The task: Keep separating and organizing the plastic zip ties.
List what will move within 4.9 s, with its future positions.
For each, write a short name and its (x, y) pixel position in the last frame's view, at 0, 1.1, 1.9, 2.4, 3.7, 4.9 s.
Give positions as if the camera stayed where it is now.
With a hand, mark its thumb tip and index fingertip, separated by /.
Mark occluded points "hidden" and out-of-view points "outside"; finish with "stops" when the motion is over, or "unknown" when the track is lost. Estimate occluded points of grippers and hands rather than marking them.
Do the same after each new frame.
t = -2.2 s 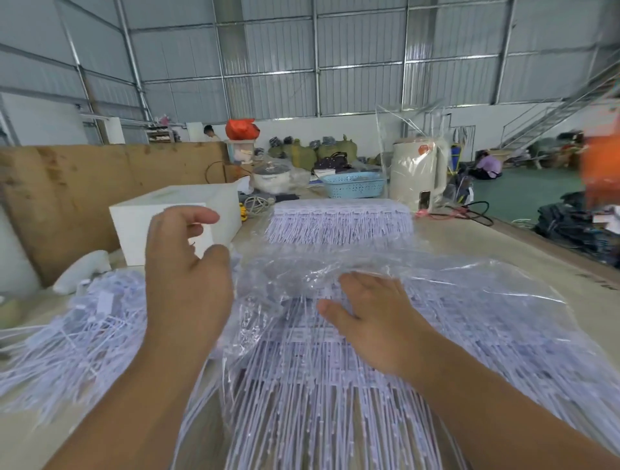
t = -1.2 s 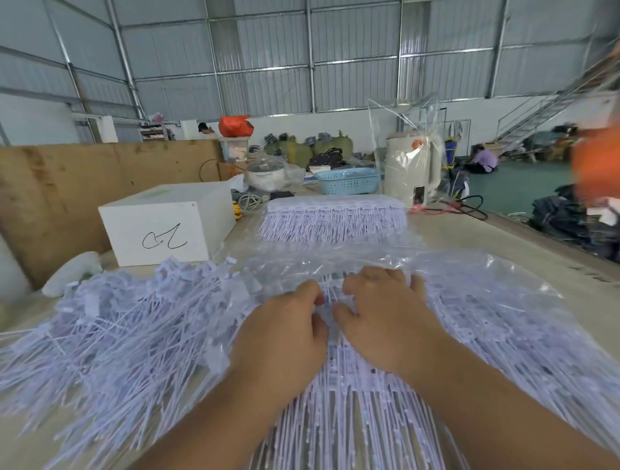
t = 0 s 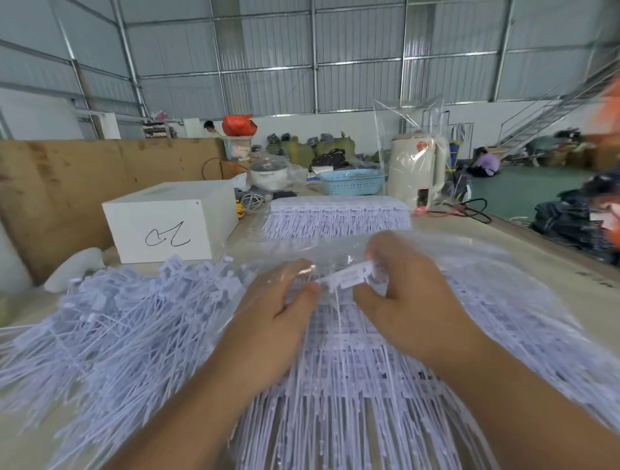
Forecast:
bunch of white tagged zip ties: (347, 283) (341, 323) (316, 286) (318, 340) (335, 327) (322, 311)
clear plastic bag: (426, 256) (403, 260) stops
left hand: (315, 278)/(325, 259) (350, 298)/(342, 306) (277, 265)/(297, 265) (333, 281)/(349, 309) (355, 282)/(361, 308) (314, 249)/(328, 309)
right hand: (353, 279)/(367, 271) (329, 331)/(345, 335) (346, 251)/(369, 290) (309, 315)/(303, 334) (335, 285)/(322, 219) (344, 308)/(399, 325)

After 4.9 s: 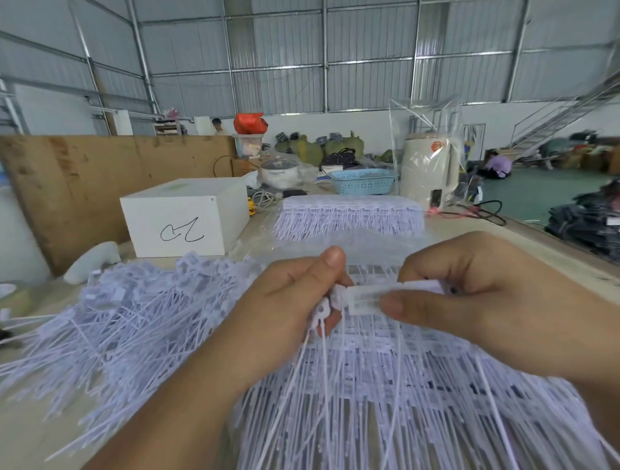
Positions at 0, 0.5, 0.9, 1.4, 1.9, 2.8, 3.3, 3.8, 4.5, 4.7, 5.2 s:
bunch of white tagged zip ties: (349, 308) (328, 305) (323, 320) (327, 308) (336, 297) (332, 289) (321, 281) (335, 296) (327, 295) (332, 305) (335, 308)
left hand: (342, 245)/(353, 306) (308, 230)/(345, 295) (336, 257)/(340, 286) (341, 270)/(341, 273) (346, 264)/(350, 255) (344, 273)/(337, 264) (319, 237)/(327, 248) (337, 263)/(352, 267) (334, 262)/(338, 253) (364, 288)/(360, 268) (360, 281)/(360, 279)
right hand: (374, 305)/(427, 324) (359, 305)/(391, 327) (319, 334)/(314, 326) (320, 314)/(354, 336) (325, 297)/(352, 321) (339, 298)/(357, 321) (333, 273)/(328, 314) (330, 301)/(335, 253) (343, 300)/(339, 272) (351, 298)/(353, 284) (354, 283)/(360, 273)

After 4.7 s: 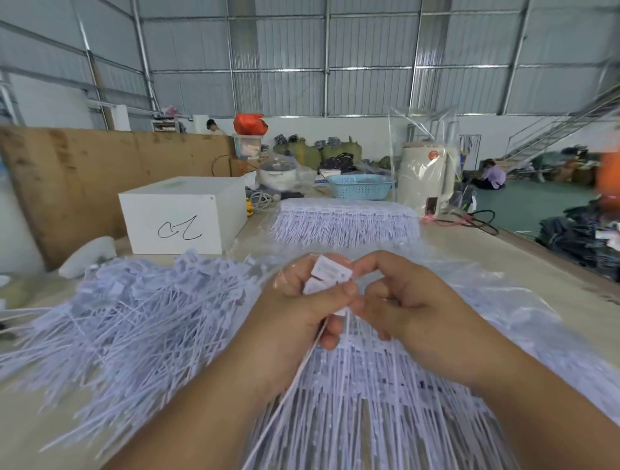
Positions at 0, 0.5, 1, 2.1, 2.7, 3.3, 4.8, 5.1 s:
bunch of white tagged zip ties: (329, 305) (332, 309) (338, 305) (334, 310) (337, 303) (334, 306) (305, 298) (332, 307)
left hand: (361, 290)/(358, 271) (358, 283)/(358, 281) (363, 283)/(352, 282) (342, 272)/(353, 275) (342, 275)/(352, 269) (339, 283)/(354, 264) (307, 261)/(305, 249) (353, 278)/(348, 261)
right hand: (348, 300)/(350, 286) (351, 285)/(358, 275) (344, 299)/(350, 334) (338, 299)/(336, 273) (343, 297)/(338, 278) (347, 283)/(333, 258) (421, 219)/(417, 258) (339, 294)/(337, 239)

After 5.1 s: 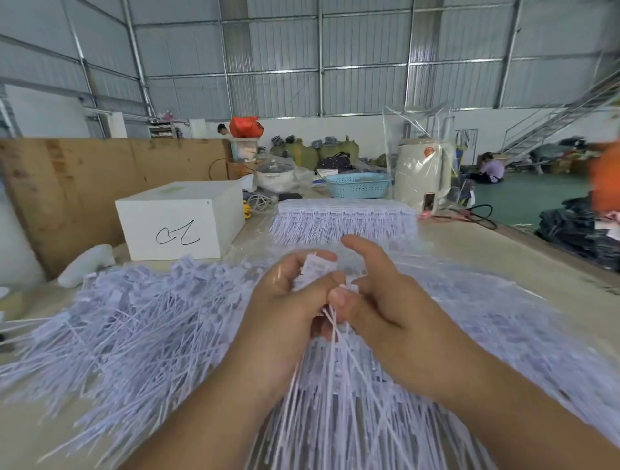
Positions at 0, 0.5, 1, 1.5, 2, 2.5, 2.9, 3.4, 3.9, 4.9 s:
bunch of white tagged zip ties: (327, 308) (311, 297) (321, 308) (310, 287) (320, 303) (320, 301) (330, 312) (322, 300) (345, 319) (321, 303)
left hand: (348, 278)/(343, 261) (332, 281)/(319, 241) (337, 284)/(327, 255) (310, 244)/(305, 222) (340, 263)/(327, 246) (347, 276)/(327, 251) (348, 293)/(336, 268) (320, 265)/(307, 250) (372, 299)/(355, 272) (329, 290)/(318, 252)
right hand: (333, 295)/(331, 239) (330, 314)/(330, 244) (336, 315)/(354, 324) (318, 286)/(335, 300) (322, 311)/(330, 226) (323, 307)/(316, 266) (348, 294)/(336, 280) (424, 235)/(422, 237) (355, 279)/(343, 275) (333, 302)/(356, 332)

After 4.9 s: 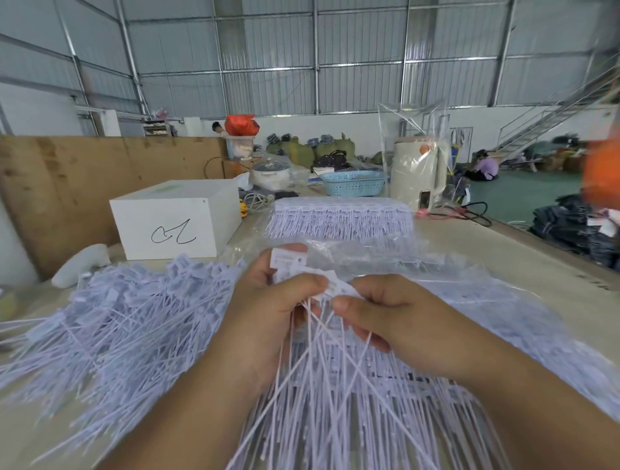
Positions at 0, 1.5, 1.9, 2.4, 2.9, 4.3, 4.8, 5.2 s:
bunch of white tagged zip ties: (318, 300) (324, 317) (335, 313) (384, 293) (379, 295) (379, 310) (311, 211) (228, 242)
left hand: (326, 288)/(314, 250) (331, 280)/(325, 271) (356, 289)/(356, 257) (413, 356)/(400, 281) (387, 345)/(422, 303) (408, 350)/(398, 373) (316, 226)/(330, 251) (216, 269)/(211, 266)
right hand: (330, 300)/(353, 329) (308, 303)/(300, 293) (320, 313)/(311, 289) (366, 267)/(373, 245) (360, 255)/(382, 245) (341, 267)/(351, 280) (394, 233)/(373, 221) (317, 325)/(323, 339)

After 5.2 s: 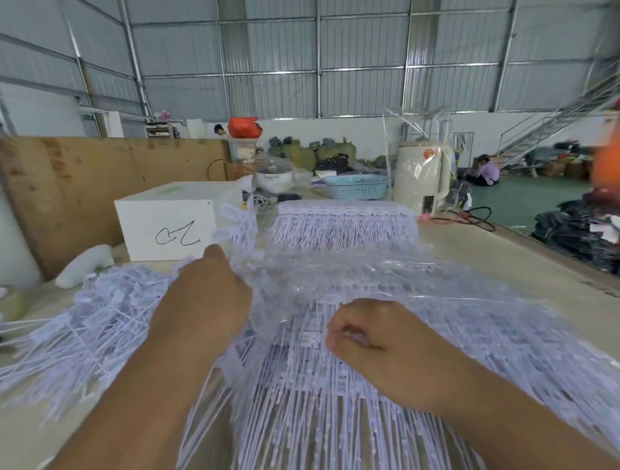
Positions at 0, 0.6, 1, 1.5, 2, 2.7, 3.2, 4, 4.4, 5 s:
strip of white tagged zip ties: hidden hidden hidden hidden hidden hidden hidden (360, 296) (368, 290) (325, 287)
clear plastic bag: (417, 275) (417, 275) (417, 275) (427, 276) (440, 268) (419, 275) (424, 265) (413, 243) stops
left hand: (223, 270)/(219, 268) (270, 268)/(268, 249) (352, 311)/(344, 317) (347, 312)/(315, 321) (334, 292)/(312, 315) (327, 307)/(306, 331) (335, 308)/(311, 335) (314, 267)/(330, 284) (319, 282)/(349, 288) (296, 261)/(281, 266)
right hand: (326, 329)/(332, 342) (328, 328)/(325, 304) (344, 313)/(341, 311) (362, 298)/(348, 290) (376, 283)/(380, 285) (355, 293)/(352, 273) (361, 286)/(361, 261) (380, 307)/(395, 302) (409, 304)/(416, 298) (359, 303)/(356, 262)

